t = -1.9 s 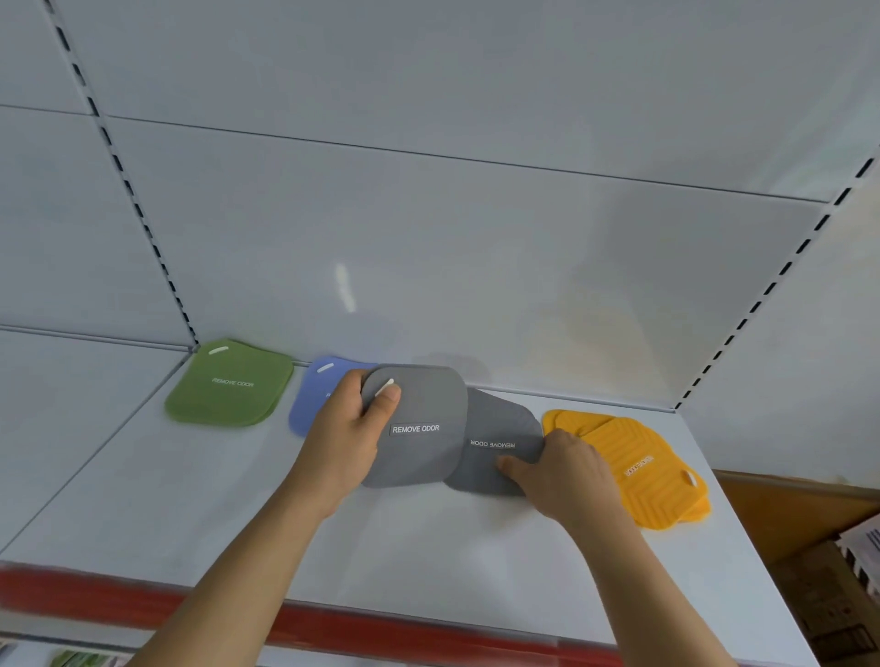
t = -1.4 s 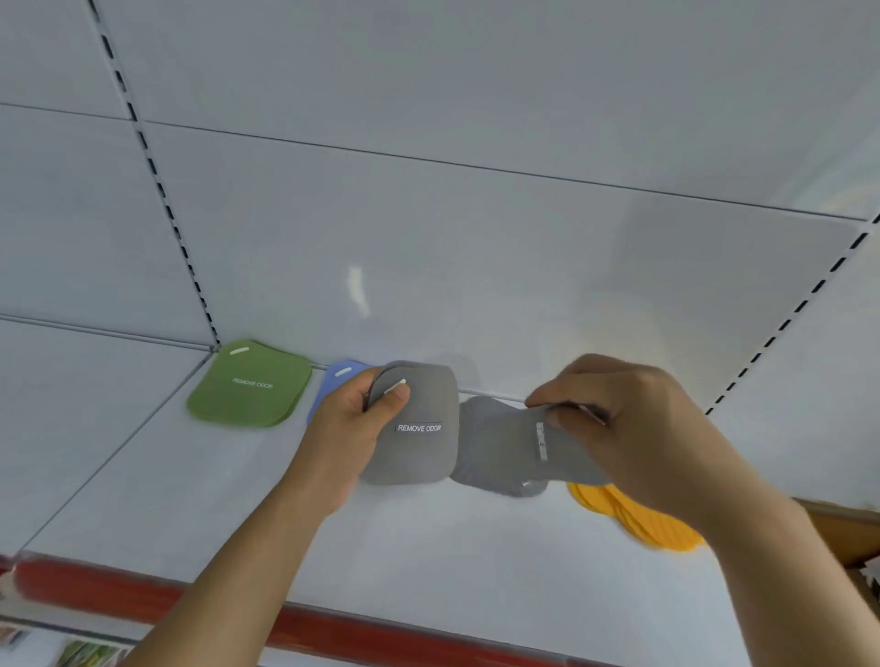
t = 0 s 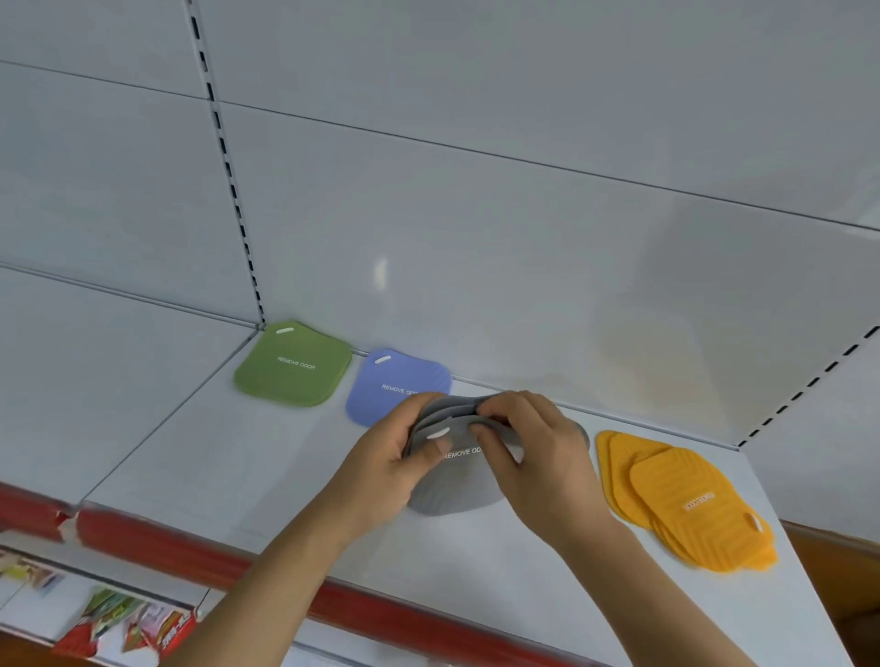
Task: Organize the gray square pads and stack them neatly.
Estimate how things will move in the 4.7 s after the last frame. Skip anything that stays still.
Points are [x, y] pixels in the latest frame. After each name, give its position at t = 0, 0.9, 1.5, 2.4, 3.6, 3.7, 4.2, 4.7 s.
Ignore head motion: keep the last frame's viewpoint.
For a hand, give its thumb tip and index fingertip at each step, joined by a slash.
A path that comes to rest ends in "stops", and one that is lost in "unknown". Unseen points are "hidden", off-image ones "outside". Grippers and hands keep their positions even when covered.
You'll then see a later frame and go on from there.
stack of gray square pads: [458, 455] [466, 449] [449, 422] [452, 460] [499, 491] [500, 485] [502, 465] [458, 443]
gray square pad: [558, 438] [558, 438] [549, 448] [581, 495] [532, 508] [532, 501] hidden hidden
gray square pad: hidden hidden hidden hidden [532, 410] [532, 410] [532, 410] [543, 444]
left hand: [445, 438]/[456, 407] [442, 433]/[454, 411] [434, 403]/[439, 378] [473, 435]/[497, 413] [488, 441]/[510, 433] [490, 443]/[508, 435] [479, 450]/[490, 429] [440, 431]/[450, 410]
right hand: [483, 429]/[485, 415] [498, 460]/[497, 441] [545, 463]/[584, 468] [523, 437]/[489, 424] [503, 467]/[516, 416] [522, 464]/[530, 446] [555, 423]/[544, 428] [534, 464]/[565, 436]

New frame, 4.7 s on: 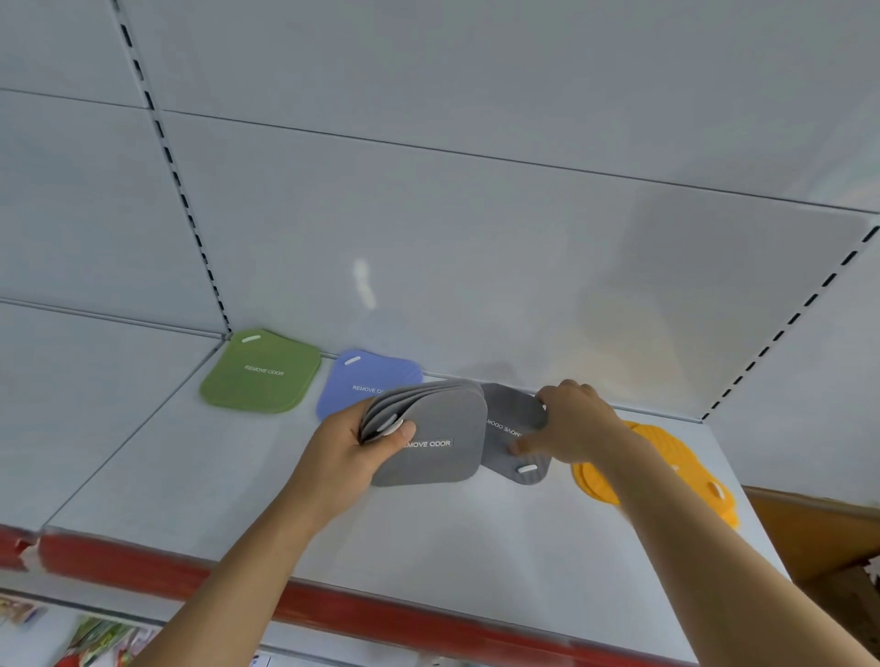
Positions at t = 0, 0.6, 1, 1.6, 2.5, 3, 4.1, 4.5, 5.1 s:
stack of gray square pads: [426, 436] [414, 421] [440, 454] [439, 449] [461, 455] [463, 457] [499, 438] [500, 429] [506, 428]
gray square pad: [513, 430] [552, 397] [495, 468] [497, 453] [464, 465] hidden hidden hidden hidden
left hand: [408, 425]/[417, 404] [402, 400]/[411, 378] [451, 436]/[471, 408] [448, 425]/[462, 407] [454, 443]/[461, 406] [449, 433]/[458, 411] [461, 432]/[462, 406] [452, 418]/[465, 410] [456, 429]/[463, 424]
right hand: [507, 451]/[537, 421] [593, 389]/[566, 362] [493, 429]/[468, 415] [526, 444]/[534, 440] [481, 423]/[470, 421] [491, 443]/[514, 383] [526, 459]/[534, 441] [530, 454]/[537, 434] [534, 455]/[541, 439]

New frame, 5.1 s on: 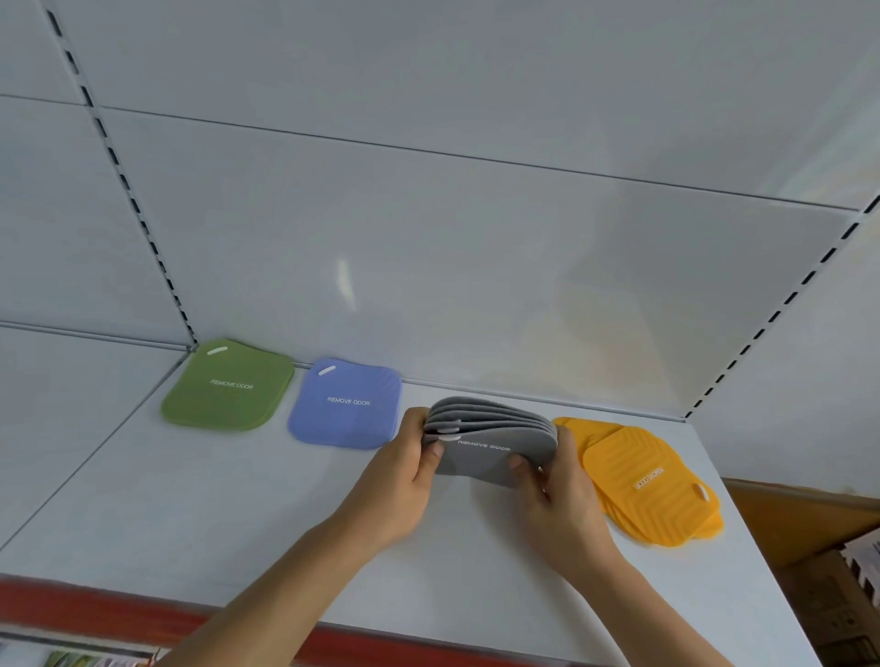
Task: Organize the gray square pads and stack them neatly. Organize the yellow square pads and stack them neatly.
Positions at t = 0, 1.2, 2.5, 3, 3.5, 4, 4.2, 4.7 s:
stack of gray square pads: [488, 440] [474, 417] [480, 414] [494, 424] stops
stack of yellow square pads: [648, 481] [648, 481] [648, 481] [657, 484] [706, 458] [621, 451] [622, 446] [658, 458]
yellow square pad: hidden hidden hidden hidden [690, 504] [675, 483] [746, 474] [716, 484]
left hand: [437, 441]/[444, 436] [437, 411]/[430, 401] [494, 439]/[479, 430] [632, 487]/[602, 444] [656, 421]/[629, 410] [572, 402]/[574, 404] [565, 389]/[571, 400] [624, 406]/[634, 417]
right hand: [518, 465]/[525, 449] [508, 435]/[513, 432] [564, 456]/[577, 443] [670, 499]/[700, 499] [736, 403]/[717, 389] [675, 496]/[698, 487] [745, 450]/[722, 435] [657, 436]/[653, 397]

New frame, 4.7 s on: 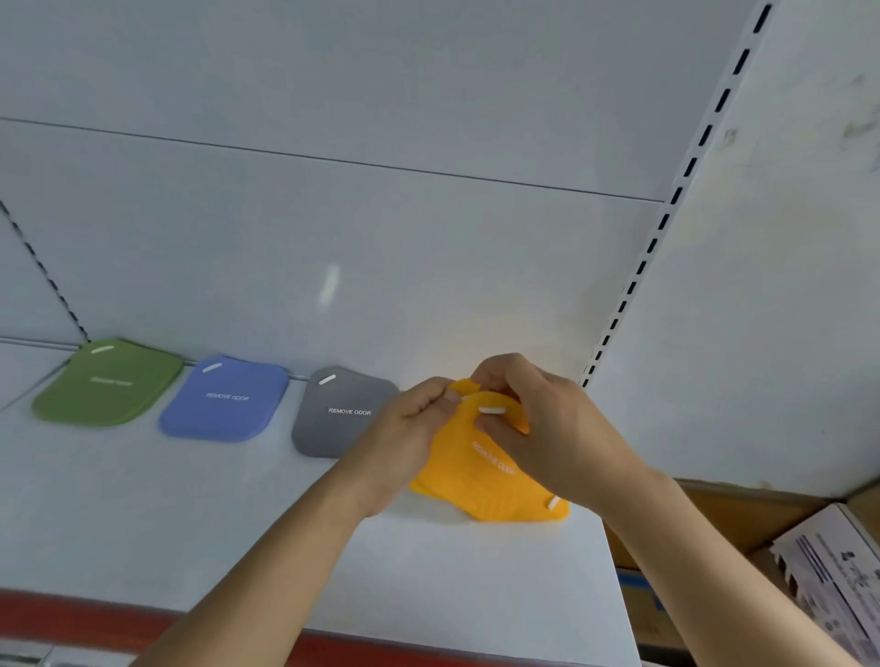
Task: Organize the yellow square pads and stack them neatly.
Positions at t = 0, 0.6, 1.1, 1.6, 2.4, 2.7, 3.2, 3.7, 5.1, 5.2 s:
stack of yellow square pads: [447, 435] [482, 465] [454, 457] [448, 437] [441, 421] [441, 444] [449, 464] [439, 448] [448, 441] [449, 442]
yellow square pad: [543, 506] [529, 481] [524, 471] [516, 471] [499, 469] [450, 468] [440, 470] hidden hidden hidden
yellow square pad: hidden hidden hidden hidden hidden [504, 488] [504, 488] [504, 488] [459, 455] [459, 457]
left hand: [458, 391]/[475, 403] [475, 411]/[492, 415] [445, 412]/[444, 412] [431, 401]/[432, 393] [448, 402]/[457, 401] [434, 406]/[460, 404] [429, 403]/[456, 411] [418, 401]/[434, 408] [436, 403]/[462, 400] [433, 404]/[459, 402]
right hand: [484, 420]/[476, 381] [474, 423]/[480, 382] [523, 485]/[564, 475] [519, 488]/[566, 484] [509, 425]/[481, 395] [467, 425]/[454, 407] [451, 424]/[438, 404] [517, 453]/[551, 431] [461, 425]/[474, 412] [462, 426]/[470, 412]

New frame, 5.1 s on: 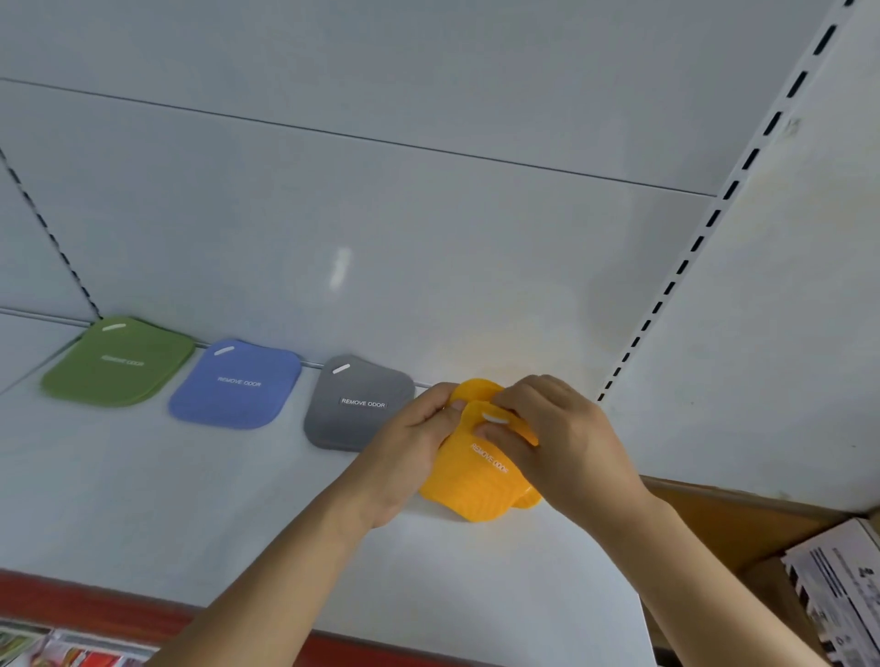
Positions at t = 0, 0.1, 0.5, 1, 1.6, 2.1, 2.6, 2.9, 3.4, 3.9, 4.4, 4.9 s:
stack of yellow square pads: [470, 443] [470, 444] [479, 456] [452, 422] [443, 424] [441, 424] [476, 421] [462, 459] [491, 468] [493, 452] [513, 450] [524, 456]
yellow square pad: [528, 498] [528, 498] [528, 498] [528, 498] [516, 461] [514, 462] hidden [555, 529] [539, 520] hidden hidden hidden
left hand: [457, 401]/[484, 399] [454, 402]/[481, 401] [456, 394]/[482, 396] [421, 377]/[432, 382] [415, 375]/[424, 387] [412, 376]/[424, 384] [467, 378]/[474, 383] [479, 415]/[493, 421] [468, 416]/[488, 409] [462, 417]/[480, 410] [473, 457]/[480, 435] [484, 447]/[479, 448]
right hand: [483, 425]/[497, 412] [484, 427]/[492, 412] [474, 423]/[482, 404] [530, 410]/[545, 393] [515, 475]/[538, 466] [528, 469]/[536, 441] [570, 410]/[527, 413] [502, 438]/[473, 427] [485, 413]/[451, 416] [521, 453]/[522, 429] [534, 470]/[552, 462] [539, 471]/[541, 450]

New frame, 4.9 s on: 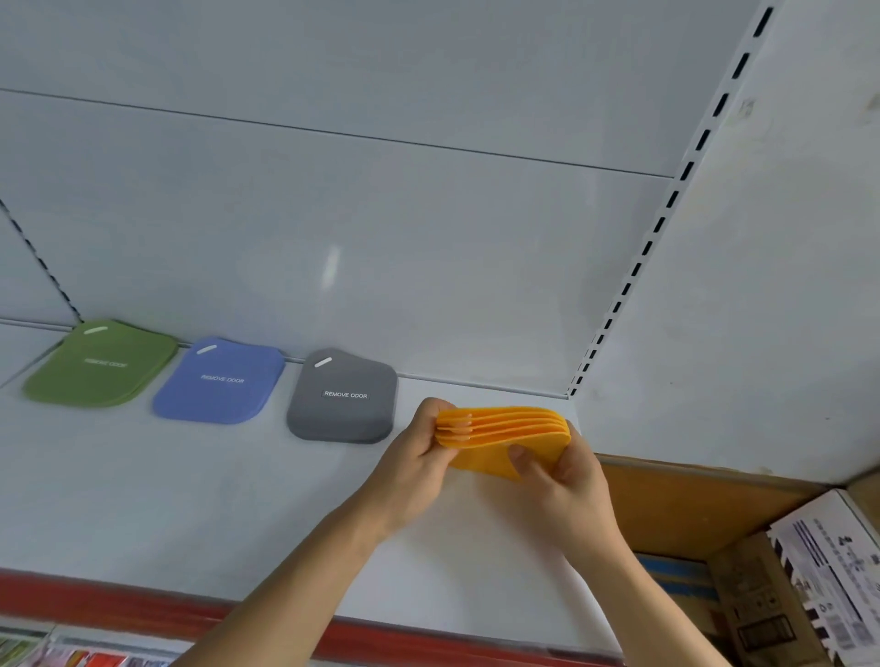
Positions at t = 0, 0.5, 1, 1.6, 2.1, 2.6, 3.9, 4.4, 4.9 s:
stack of yellow square pads: [502, 439] [506, 427] [506, 420] [477, 408] stops
left hand: [462, 431]/[459, 433] [465, 427]/[483, 409] [464, 414]/[472, 413] [436, 397]/[429, 391] [432, 400]/[427, 391] [466, 460]/[430, 419] [444, 442]/[428, 432] [444, 449]/[426, 441] [454, 433]/[432, 406]
right hand: [518, 453]/[518, 432] [527, 453]/[525, 424] [528, 452]/[537, 434] [512, 422]/[507, 400] [507, 425]/[519, 395] [482, 462]/[507, 421] [498, 458]/[511, 453] [503, 460]/[511, 443] [503, 439]/[527, 407]

